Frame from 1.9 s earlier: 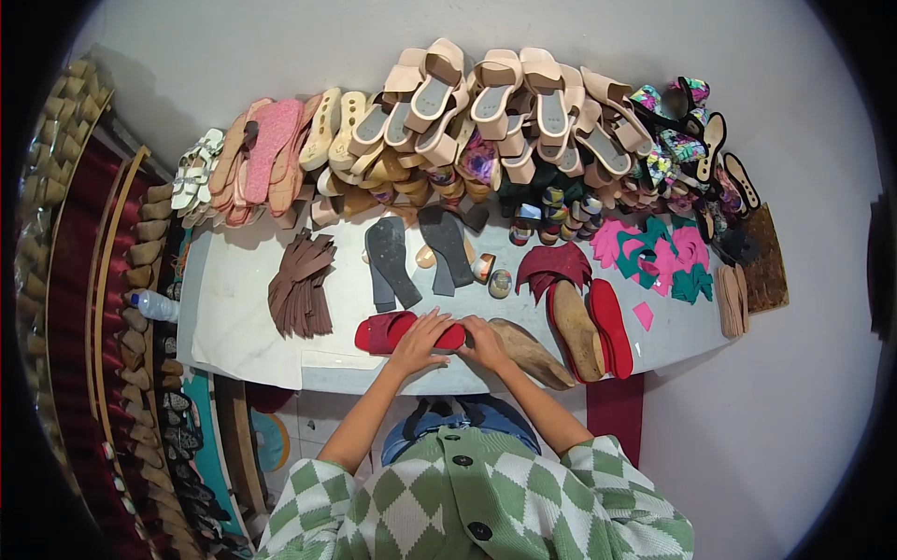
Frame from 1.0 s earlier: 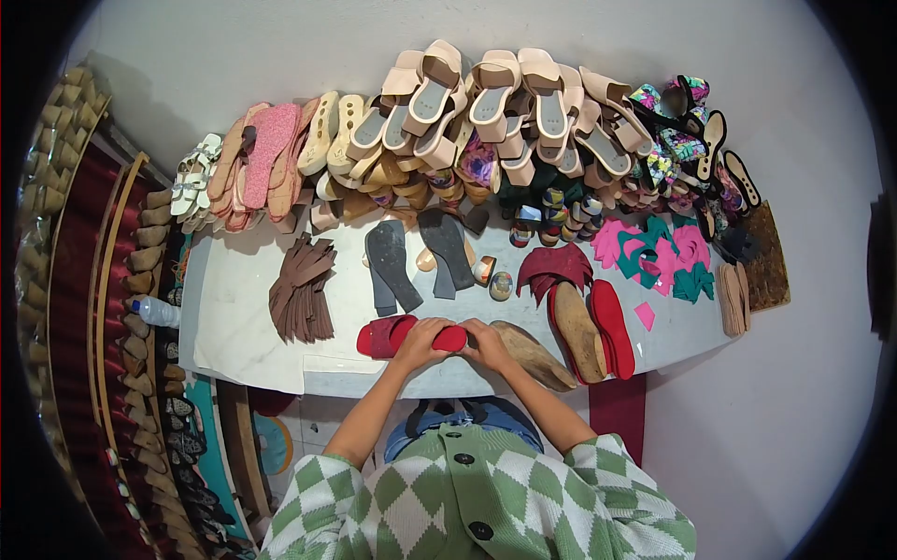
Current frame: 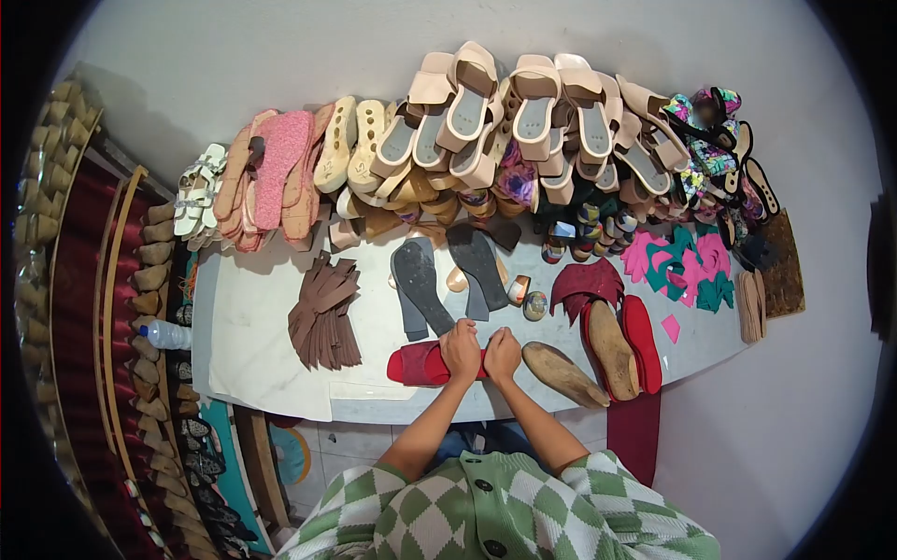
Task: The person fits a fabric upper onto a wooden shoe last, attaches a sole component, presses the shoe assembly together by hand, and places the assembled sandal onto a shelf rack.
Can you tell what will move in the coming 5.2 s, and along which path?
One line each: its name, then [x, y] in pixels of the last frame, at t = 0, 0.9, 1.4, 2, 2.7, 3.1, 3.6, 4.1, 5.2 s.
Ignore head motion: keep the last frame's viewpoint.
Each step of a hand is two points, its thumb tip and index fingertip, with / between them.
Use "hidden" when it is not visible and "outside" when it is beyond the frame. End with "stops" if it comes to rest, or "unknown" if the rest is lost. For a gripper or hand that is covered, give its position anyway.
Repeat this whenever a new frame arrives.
left hand: [468, 331]/[470, 326] [475, 330]/[475, 331] [473, 330]/[473, 331] [476, 329]/[475, 333] [480, 328]/[478, 333] [479, 330]/[478, 334] [468, 331]/[470, 331] [468, 328]/[470, 328] [388, 366]/[378, 357]
right hand: [501, 330]/[498, 338] [494, 329]/[493, 340] [491, 328]/[491, 339] [488, 329]/[489, 339] [484, 329]/[487, 339] [484, 329]/[487, 338] [498, 328]/[497, 338] [493, 324]/[494, 334] [481, 361]/[498, 351]

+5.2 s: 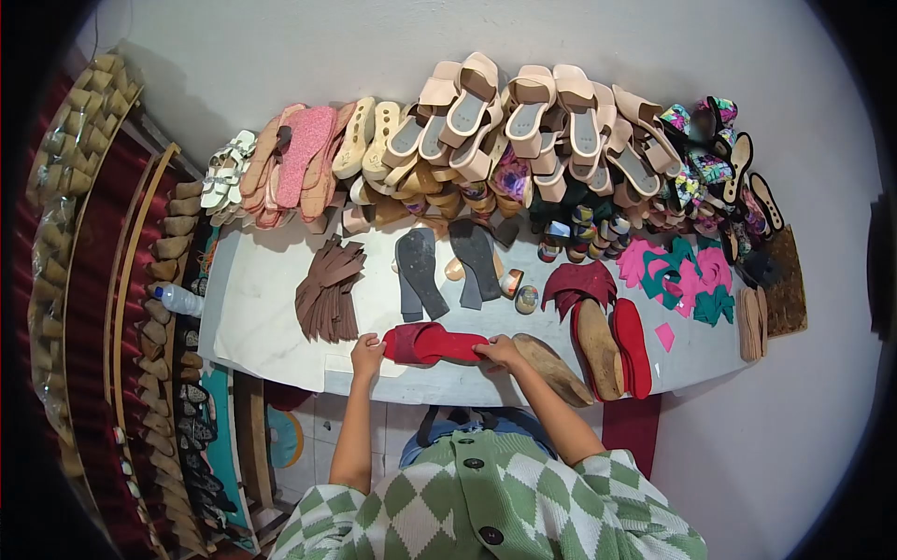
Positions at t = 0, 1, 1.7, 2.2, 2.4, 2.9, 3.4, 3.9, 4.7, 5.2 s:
red heeled sandal with maroon strap: [435, 344] [436, 344] [326, 401] [260, 487] [231, 476] [140, 415] [112, 397] stops
left hand: [383, 344]/[375, 336] [394, 344]/[390, 335] [295, 434]/[295, 428] [247, 511]/[254, 509] [215, 495]/[221, 495] [126, 418]/[130, 421] [100, 395]/[100, 401] [103, 393]/[103, 396] [95, 383]/[96, 383] [95, 385]/[95, 384]
right hand: [470, 347]/[489, 341] [482, 349]/[480, 345] [369, 376]/[372, 377] [279, 472]/[287, 470] [254, 468]/[262, 465] [158, 421]/[165, 420] [117, 409]/[125, 403] [108, 411]/[118, 408] stops

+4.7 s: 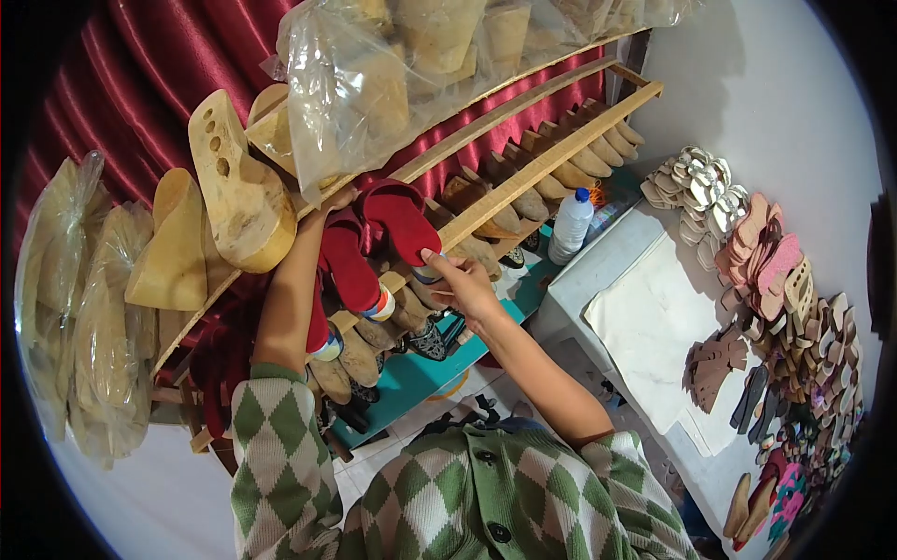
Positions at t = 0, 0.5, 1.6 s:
left hand: [363, 174]/[358, 173] [360, 176]/[356, 172] [438, 288]/[423, 237]
right hand: [427, 252]/[435, 268] [422, 253]/[435, 257] [546, 306]/[552, 269]

